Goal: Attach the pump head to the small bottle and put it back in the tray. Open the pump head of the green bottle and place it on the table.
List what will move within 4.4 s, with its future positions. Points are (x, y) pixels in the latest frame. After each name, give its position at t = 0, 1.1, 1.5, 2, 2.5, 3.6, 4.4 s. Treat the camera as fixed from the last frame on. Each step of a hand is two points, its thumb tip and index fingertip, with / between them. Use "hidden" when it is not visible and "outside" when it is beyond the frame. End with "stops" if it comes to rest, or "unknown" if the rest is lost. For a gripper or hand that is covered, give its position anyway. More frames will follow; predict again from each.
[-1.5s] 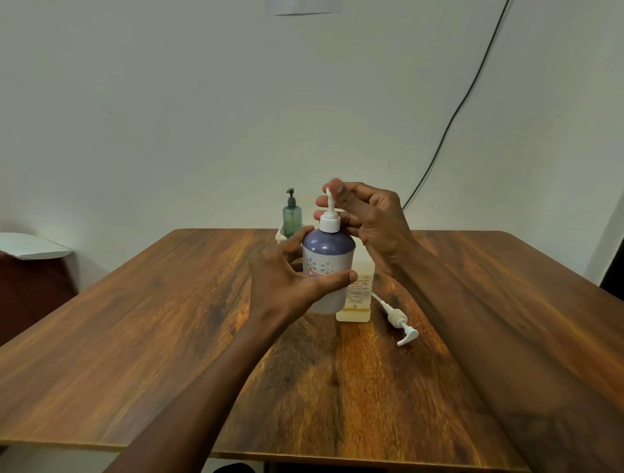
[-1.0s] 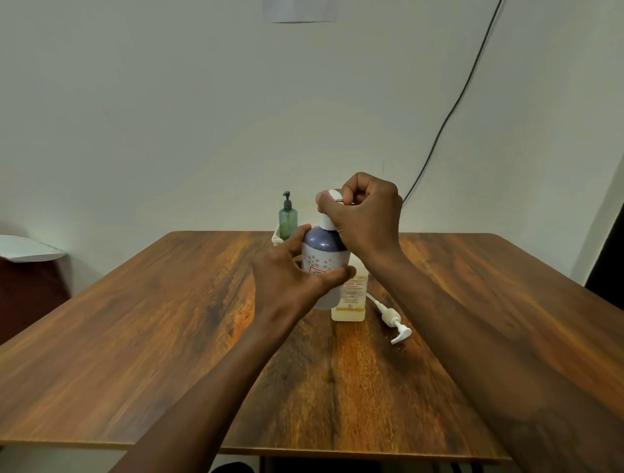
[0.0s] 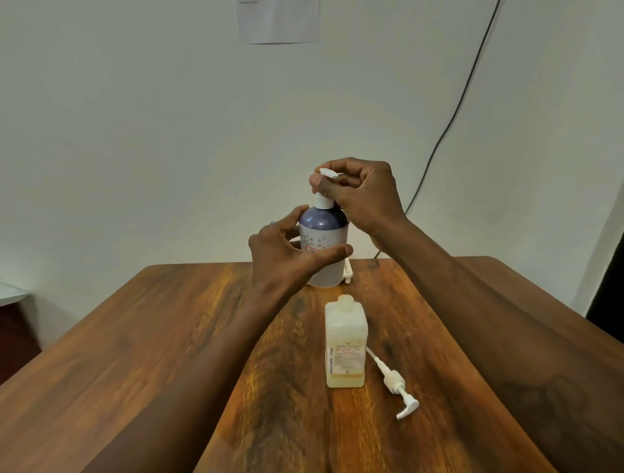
small purple and white pump bottle: (324, 242) (332, 247) (332, 247) (332, 254) stops
green translucent bottle: (275, 255) (275, 255) (275, 255) (276, 251) (281, 242) (280, 343) (274, 362)
dark green pump head with yellow tube: (273, 232) (273, 232) (273, 232) (273, 231) (278, 215) (283, 278) (280, 315)
left hand: (344, 237)/(314, 206) (344, 253)/(325, 235) (325, 244)/(306, 234) (298, 253)/(261, 240) (295, 239)/(269, 224) (303, 343)/(270, 294) (297, 369)/(264, 330)
right hand: (315, 179)/(323, 169) (325, 232)/(330, 227) (326, 233)/(335, 228) (304, 248)/(313, 240) (298, 234)/(305, 229) (276, 298)/(275, 286) (251, 334)/(280, 300)

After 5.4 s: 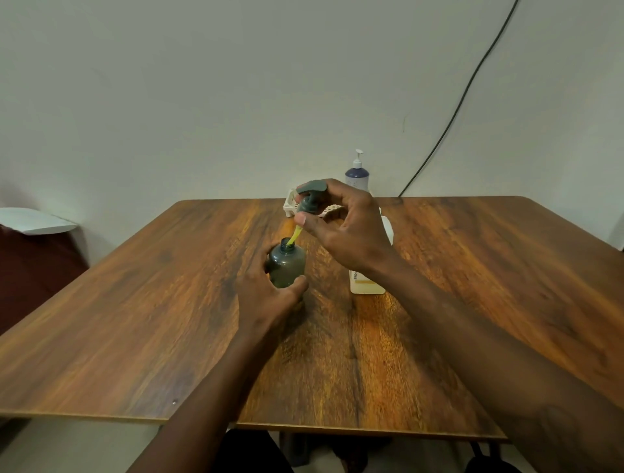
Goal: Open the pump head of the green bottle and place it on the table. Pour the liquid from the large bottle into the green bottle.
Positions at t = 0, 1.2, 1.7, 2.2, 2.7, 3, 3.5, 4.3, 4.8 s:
green translucent bottle: (287, 270) (288, 267) (307, 254) (331, 241) (325, 247) stops
dark green pump head with yellow tube: (310, 199) (335, 309) stops
large white rectangular bottle: (369, 278) (369, 278) (369, 278) (369, 253) (374, 232) (373, 221) (372, 214) stops
left hand: (309, 277)/(279, 240) (310, 274)/(275, 239) (329, 263)/(299, 223) (352, 251)/(321, 212) (345, 254)/(313, 214) (347, 254)/(313, 214) (349, 256)/(315, 216) stops
right hand: (301, 214)/(304, 190) (330, 303)/(312, 297) (349, 253)/(349, 216) (356, 251)/(374, 212) (353, 234)/(379, 193) (353, 231)/(374, 188) (360, 228)/(371, 183) (367, 231)/(367, 185) (368, 230)/(366, 184)

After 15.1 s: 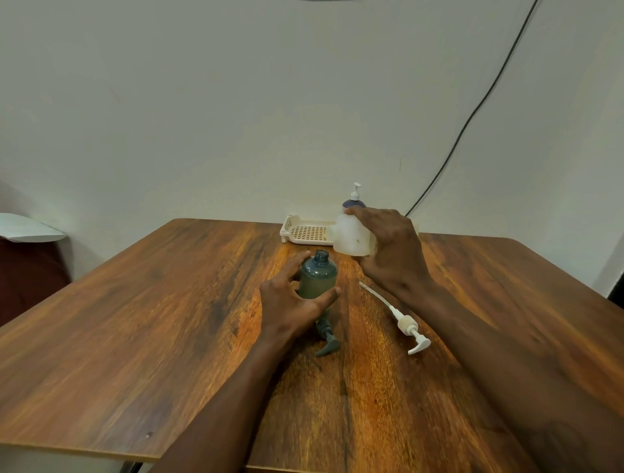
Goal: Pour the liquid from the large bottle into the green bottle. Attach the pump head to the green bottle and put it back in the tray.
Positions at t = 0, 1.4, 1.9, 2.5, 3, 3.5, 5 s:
green translucent bottle: (318, 280) (276, 301) (261, 307) (279, 302) (296, 283) (309, 280) (323, 289)
dark green pump head with yellow tube: (328, 336) (328, 336) (303, 280) (349, 196) (309, 221) (317, 217) (330, 229)
large white rectangular bottle: (363, 237) (356, 278) stops
left hand: (341, 288)/(308, 247) (297, 305)/(264, 261) (285, 314)/(253, 269) (304, 311)/(272, 265) (323, 287)/(288, 236) (338, 279)/(304, 231) (346, 286)/(323, 244)
right hand: (349, 258)/(353, 210) (333, 314)/(307, 306) (306, 286)/(297, 281) (335, 202)/(338, 193) (302, 237)/(301, 223) (301, 235)/(320, 224) (326, 251)/(322, 228)

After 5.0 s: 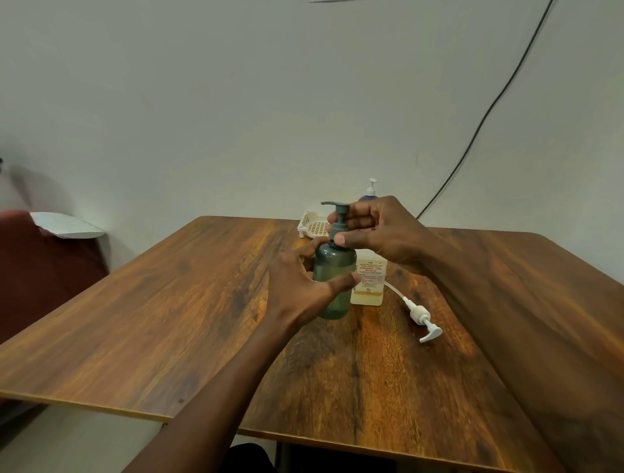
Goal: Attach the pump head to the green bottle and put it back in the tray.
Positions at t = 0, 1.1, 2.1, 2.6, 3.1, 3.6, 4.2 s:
green translucent bottle: (334, 276) (334, 255) (344, 259) (342, 231) (322, 185) (318, 196) (316, 206)
dark green pump head with yellow tube: (339, 218) (337, 197) (352, 200) (351, 171) (326, 144) (320, 170) (317, 181)
left hand: (356, 273)/(334, 234) (359, 251)/(331, 216) (367, 256)/(343, 213) (362, 228)/(338, 190) (337, 186)/(316, 162) (329, 201)/(315, 187) (327, 211)/(312, 196)
right hand: (338, 241)/(334, 220) (333, 216)/(336, 190) (341, 215)/(331, 182) (339, 193)/(337, 175) (318, 160)/(321, 138) (317, 183)/(319, 173) (318, 196)/(321, 183)

